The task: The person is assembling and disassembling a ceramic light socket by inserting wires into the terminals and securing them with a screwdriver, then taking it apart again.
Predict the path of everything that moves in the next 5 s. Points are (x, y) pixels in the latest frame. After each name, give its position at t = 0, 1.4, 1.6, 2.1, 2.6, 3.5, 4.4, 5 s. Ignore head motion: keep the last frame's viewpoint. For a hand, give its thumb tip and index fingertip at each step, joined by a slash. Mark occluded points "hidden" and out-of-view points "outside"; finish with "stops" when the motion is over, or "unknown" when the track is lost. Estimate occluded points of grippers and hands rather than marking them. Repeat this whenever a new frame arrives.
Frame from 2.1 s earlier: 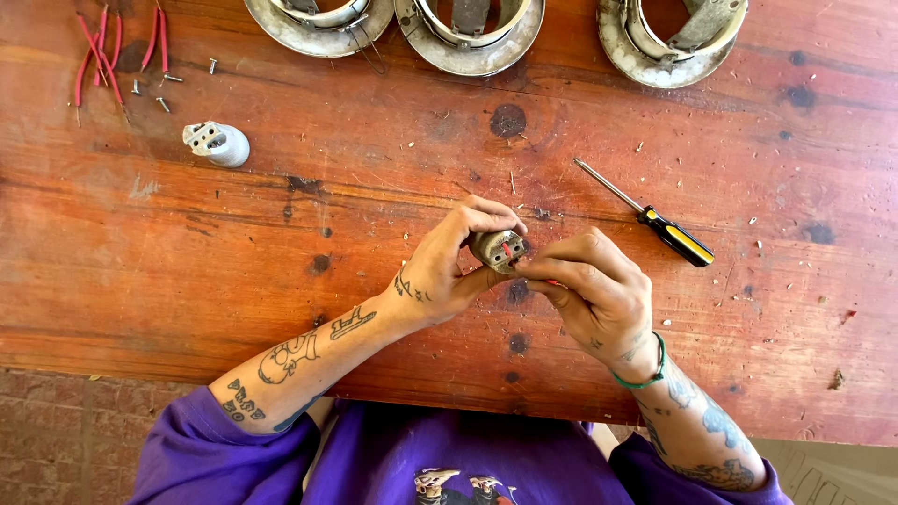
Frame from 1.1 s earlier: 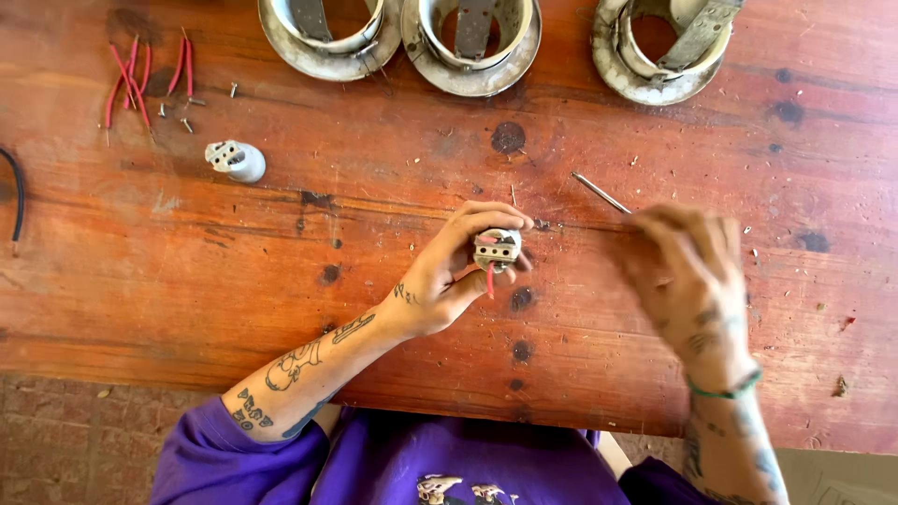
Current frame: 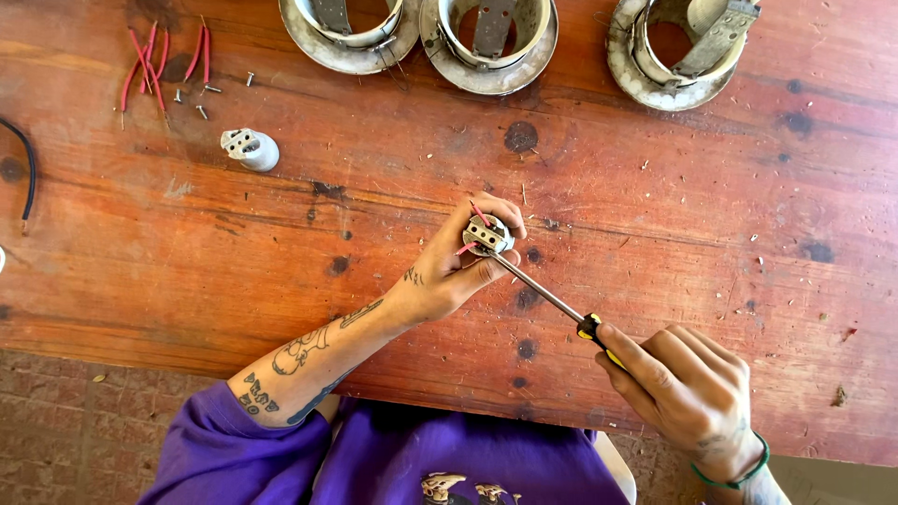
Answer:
black and yellow screwdriver: (588, 325) (563, 332) (552, 351) (583, 315) (589, 315) (591, 323) (600, 323) (564, 338)
right hand: (601, 353)/(607, 324) (579, 306)/(565, 375) (567, 342)/(519, 368) (593, 335)/(578, 311) (616, 323)/(567, 304) (591, 337)/(584, 312) (628, 333)/(582, 308) (573, 320)/(533, 309)

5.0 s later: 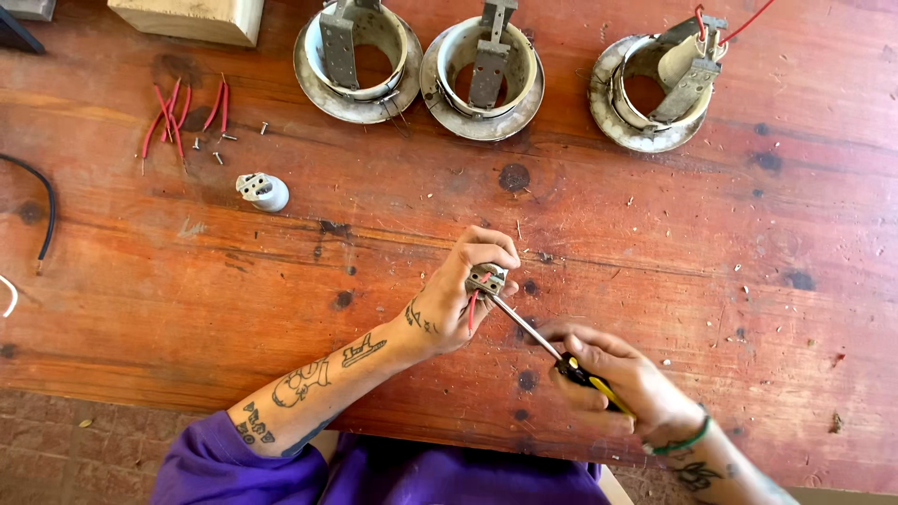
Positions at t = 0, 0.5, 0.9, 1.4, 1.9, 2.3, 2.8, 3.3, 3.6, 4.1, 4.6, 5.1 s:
ceramic light socket with red wires: (487, 279) (483, 258) (486, 260) (487, 266) (479, 264) (481, 266) (478, 271) (487, 281) (490, 287) (489, 288) (471, 264) (476, 269)
black and yellow screwdriver: (564, 363) (601, 337) (604, 332) (611, 334) (601, 333) (607, 307) (601, 326) (592, 350) (595, 353) (578, 363) (584, 353) (586, 344)
left hand: (506, 285)/(511, 261) (510, 280)/(506, 237) (512, 278)/(509, 246) (513, 285)/(508, 251) (503, 280)/(498, 251) (504, 277)/(498, 249) (502, 283)/(500, 257) (489, 290)/(504, 267) (507, 295)/(511, 270) (495, 298)/(510, 275) (501, 280)/(493, 251) (508, 283)/(501, 259)
right hand: (573, 346)/(533, 337) (612, 365)/(607, 325) (618, 353)/(626, 327) (622, 364)/(623, 343) (641, 371)/(670, 359) (676, 333)/(701, 312) (633, 326)/(622, 314) (615, 360)/(580, 378) (613, 363)/(607, 335) (587, 357)/(565, 378) (591, 371)/(590, 346) (609, 356)/(572, 339)

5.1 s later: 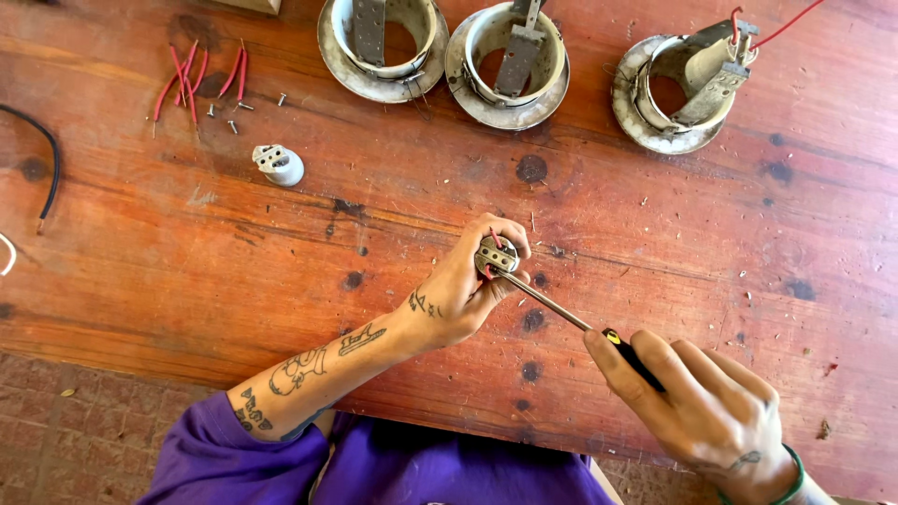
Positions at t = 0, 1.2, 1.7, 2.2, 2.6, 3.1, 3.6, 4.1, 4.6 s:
ceramic light socket with red wires: (495, 257) (499, 260) (493, 255) (500, 278) (482, 241) (486, 247) (484, 253) (488, 265) (485, 241)
black and yellow screwdriver: (603, 337) (591, 337) (580, 324) (573, 377) (594, 355) (588, 321) (575, 320) (562, 384) (600, 335)
left hand: (527, 273)/(522, 249) (528, 280)/(527, 252) (510, 265)/(516, 243) (517, 277)/(530, 274) (513, 256)/(510, 228) (517, 264)/(513, 236) (508, 261)/(507, 234) (525, 279)/(510, 249) (511, 258)/(508, 227)
right hand: (626, 350)/(590, 331) (603, 352)/(582, 325) (587, 346)/(567, 308) (582, 358)/(531, 366) (600, 365)/(602, 345) (623, 326)/(580, 312) (602, 335)/(559, 309) (572, 353)/(525, 379) (605, 349)/(614, 326)

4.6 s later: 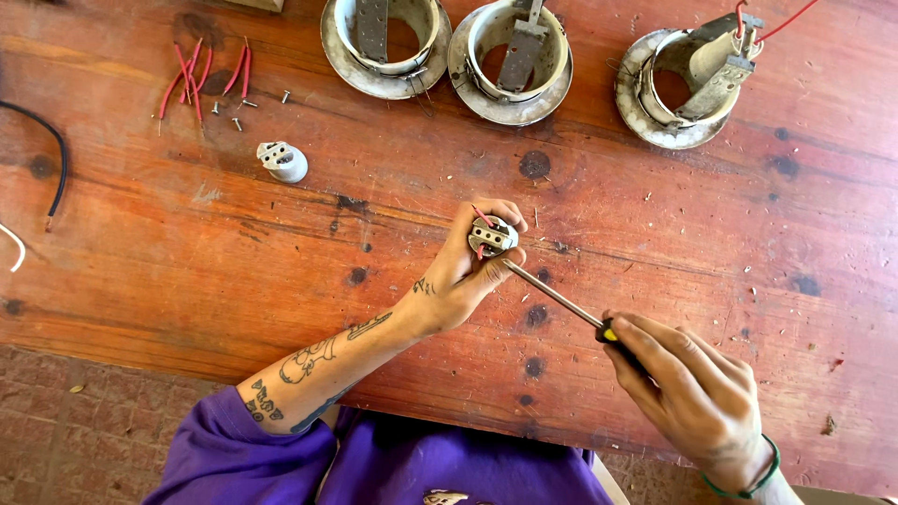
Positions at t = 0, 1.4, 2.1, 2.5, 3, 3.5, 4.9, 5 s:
ceramic light socket with red wires: (491, 237) (498, 246) (501, 244) (512, 255) (508, 250) (536, 287) (371, 231) (374, 229)
black and yellow screwdriver: (606, 331) (601, 329) (639, 299) (644, 250) (644, 249) (646, 247) hidden hidden
left hand: (517, 254)/(514, 224) (520, 260)/(516, 231) (526, 271)/(505, 216) (531, 277)/(532, 228) (532, 269)/(531, 216) (529, 274)/(555, 270) (374, 298)/(395, 188) (377, 299)/(398, 183)
right hand: (611, 345)/(620, 322) (612, 340)/(612, 320) (657, 310)/(644, 287) (642, 270)/(655, 244) (639, 271)/(653, 242) (637, 271)/(652, 238) (283, 86)/(254, 89) (278, 85)/(271, 92)

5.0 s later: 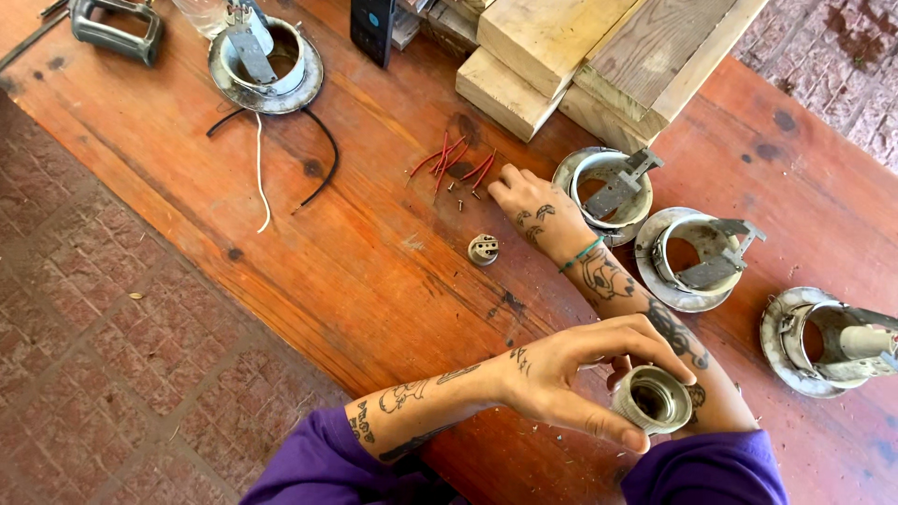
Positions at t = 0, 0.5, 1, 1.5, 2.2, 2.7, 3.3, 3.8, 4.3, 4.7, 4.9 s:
ceramic light socket with red wires: (652, 398) (646, 386) (644, 384) (674, 422) (652, 390) (680, 420) (691, 429) (679, 415) (679, 415) (681, 419) (682, 412)
left hand: (638, 452)/(686, 377) (636, 435)/(679, 364) (633, 430)/(679, 354) (660, 462)/(705, 414) (636, 419)/(670, 378) (674, 436)/(711, 401) (687, 433)/(720, 418) (675, 416)/(711, 405) (672, 415)/(713, 406) (666, 406)/(706, 411) (670, 399)/(701, 400)
right hand: (513, 195)/(506, 197) (472, 196)/(475, 186) (515, 226)/(515, 210) (664, 451)/(677, 435) (720, 444)/(722, 434) (748, 434)/(744, 417) (721, 465)/(739, 455) (703, 430)/(705, 429) (703, 434)/(706, 436) outside outside

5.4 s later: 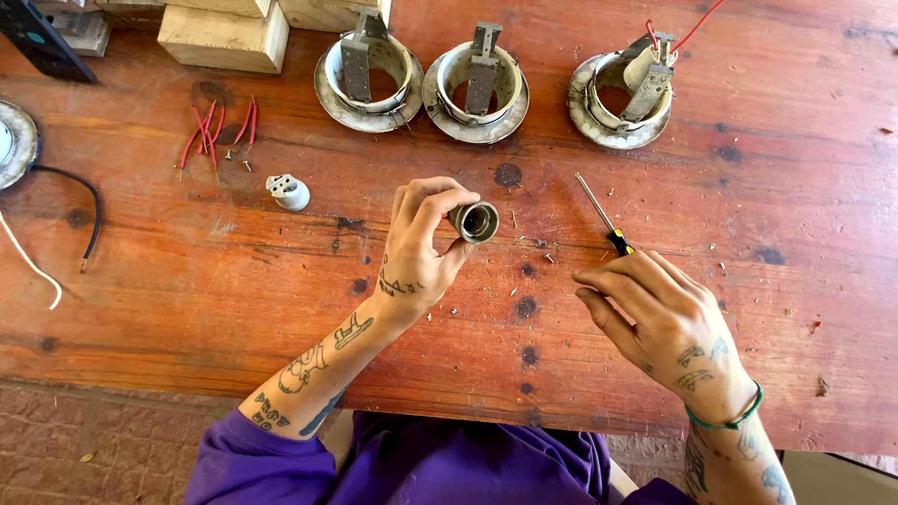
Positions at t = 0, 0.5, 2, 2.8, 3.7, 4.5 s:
ceramic light socket with red wires: (476, 222) (485, 236) (474, 238) (482, 241) (471, 231) (509, 271)
black and yellow screwdriver: (616, 237) (616, 237) (706, 298) (550, 317) (684, 287) (596, 263)
left hand: (472, 231)/(470, 196) (478, 228)/(485, 213) (482, 235)/(467, 218) (479, 227)/(478, 227) (479, 242)/(463, 202) (493, 284)/(500, 225)
right hand: (580, 289)/(581, 279) (513, 253)/(493, 237) (811, 369)/(816, 336) (590, 367)/(611, 378) (716, 350)/(695, 355) (521, 307)/(523, 252)

